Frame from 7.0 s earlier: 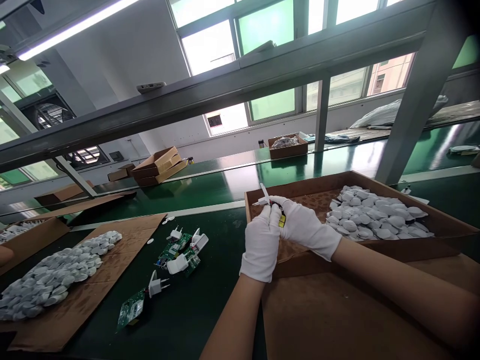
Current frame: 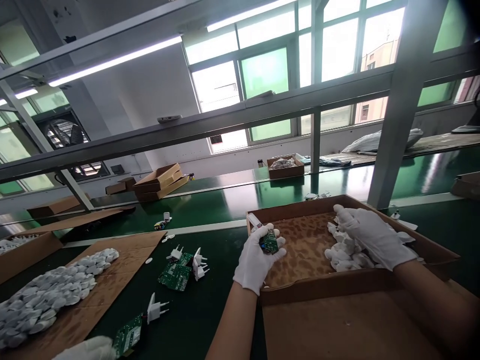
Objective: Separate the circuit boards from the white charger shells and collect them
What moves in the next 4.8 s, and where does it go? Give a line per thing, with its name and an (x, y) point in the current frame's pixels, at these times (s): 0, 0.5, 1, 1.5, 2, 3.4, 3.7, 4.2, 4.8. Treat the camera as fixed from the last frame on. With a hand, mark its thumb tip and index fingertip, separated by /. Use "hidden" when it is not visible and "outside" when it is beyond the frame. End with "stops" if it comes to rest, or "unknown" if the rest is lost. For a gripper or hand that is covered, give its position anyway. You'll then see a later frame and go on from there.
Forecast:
small white pad: hidden hidden hidden (286, 244) (293, 240) (296, 247) (296, 248) hidden hidden
left hand: (269, 228)/(270, 226) (271, 227)/(273, 226) (271, 228)/(273, 227) (268, 227)/(271, 226) (269, 227)/(272, 227) (282, 229)/(283, 233) (290, 237)/(284, 232) (282, 230)/(281, 229) (281, 228)/(284, 230)

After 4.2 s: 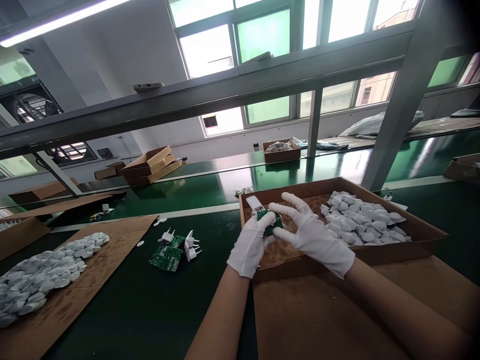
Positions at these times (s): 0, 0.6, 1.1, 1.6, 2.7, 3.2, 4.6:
green circuit board with white plug: (266, 219) (267, 224) (266, 218) (272, 223) (277, 219) (277, 219) (278, 223)
small white pad: hidden hidden (285, 222) (272, 226) hidden hidden (285, 230)
left hand: (273, 212)/(273, 211) (273, 209)/(276, 212) (284, 218)/(275, 211) (267, 207)/(272, 208) (291, 218)/(292, 212) (300, 225)/(293, 211) (284, 214)/(282, 208)
right hand: (277, 224)/(273, 205) (277, 224)/(274, 216) (281, 219)/(275, 204) (277, 217)/(267, 210) (285, 209)/(286, 231) (284, 209)/(287, 231) (291, 216)/(284, 240)

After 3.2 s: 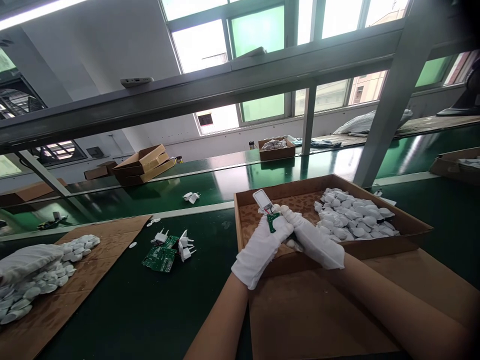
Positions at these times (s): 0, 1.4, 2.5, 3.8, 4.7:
left hand: (294, 222)/(287, 208) (277, 212)/(276, 206) (295, 224)/(281, 204) (277, 215)/(276, 208) (269, 206)/(275, 205)
right hand: (278, 207)/(281, 229) (285, 214)/(278, 238) (278, 203)/(283, 227) (278, 215)/(271, 234) (273, 214)/(279, 230)

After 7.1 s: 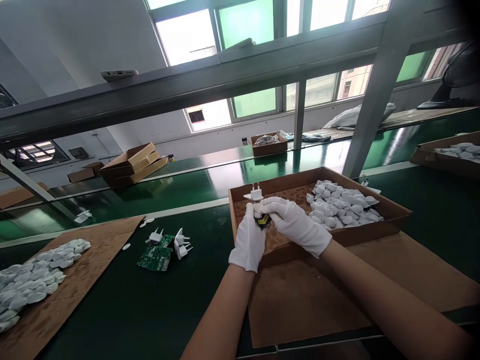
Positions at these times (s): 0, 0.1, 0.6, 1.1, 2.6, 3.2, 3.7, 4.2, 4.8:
green circuit board with white plug: (260, 213) (259, 213) (269, 211) (274, 215) (275, 217) (276, 218) (282, 214) (278, 215) (278, 217)
left hand: (249, 203)/(260, 200) (251, 203)/(258, 200) (264, 203)/(266, 198) (266, 203)/(271, 198) unknown
right hand: (270, 211)/(257, 212) (270, 205)/(259, 200) (261, 227)/(264, 195) (267, 226)/(266, 203) (263, 234)/(270, 206) (268, 242)/(268, 209) (269, 229)/(273, 207) (276, 216)/(279, 208) (270, 222)/(276, 204)

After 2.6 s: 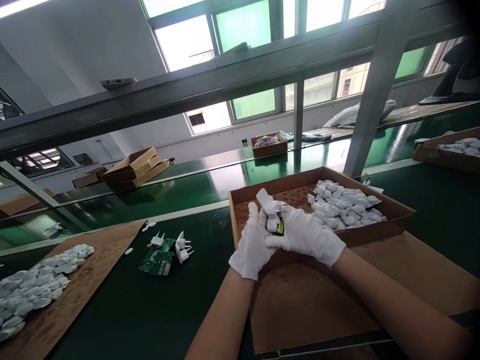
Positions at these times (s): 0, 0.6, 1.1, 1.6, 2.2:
right hand: (262, 237)/(270, 208) (267, 244)/(267, 211) (268, 231)/(272, 209) (275, 218)/(279, 209) (269, 224)/(275, 205)

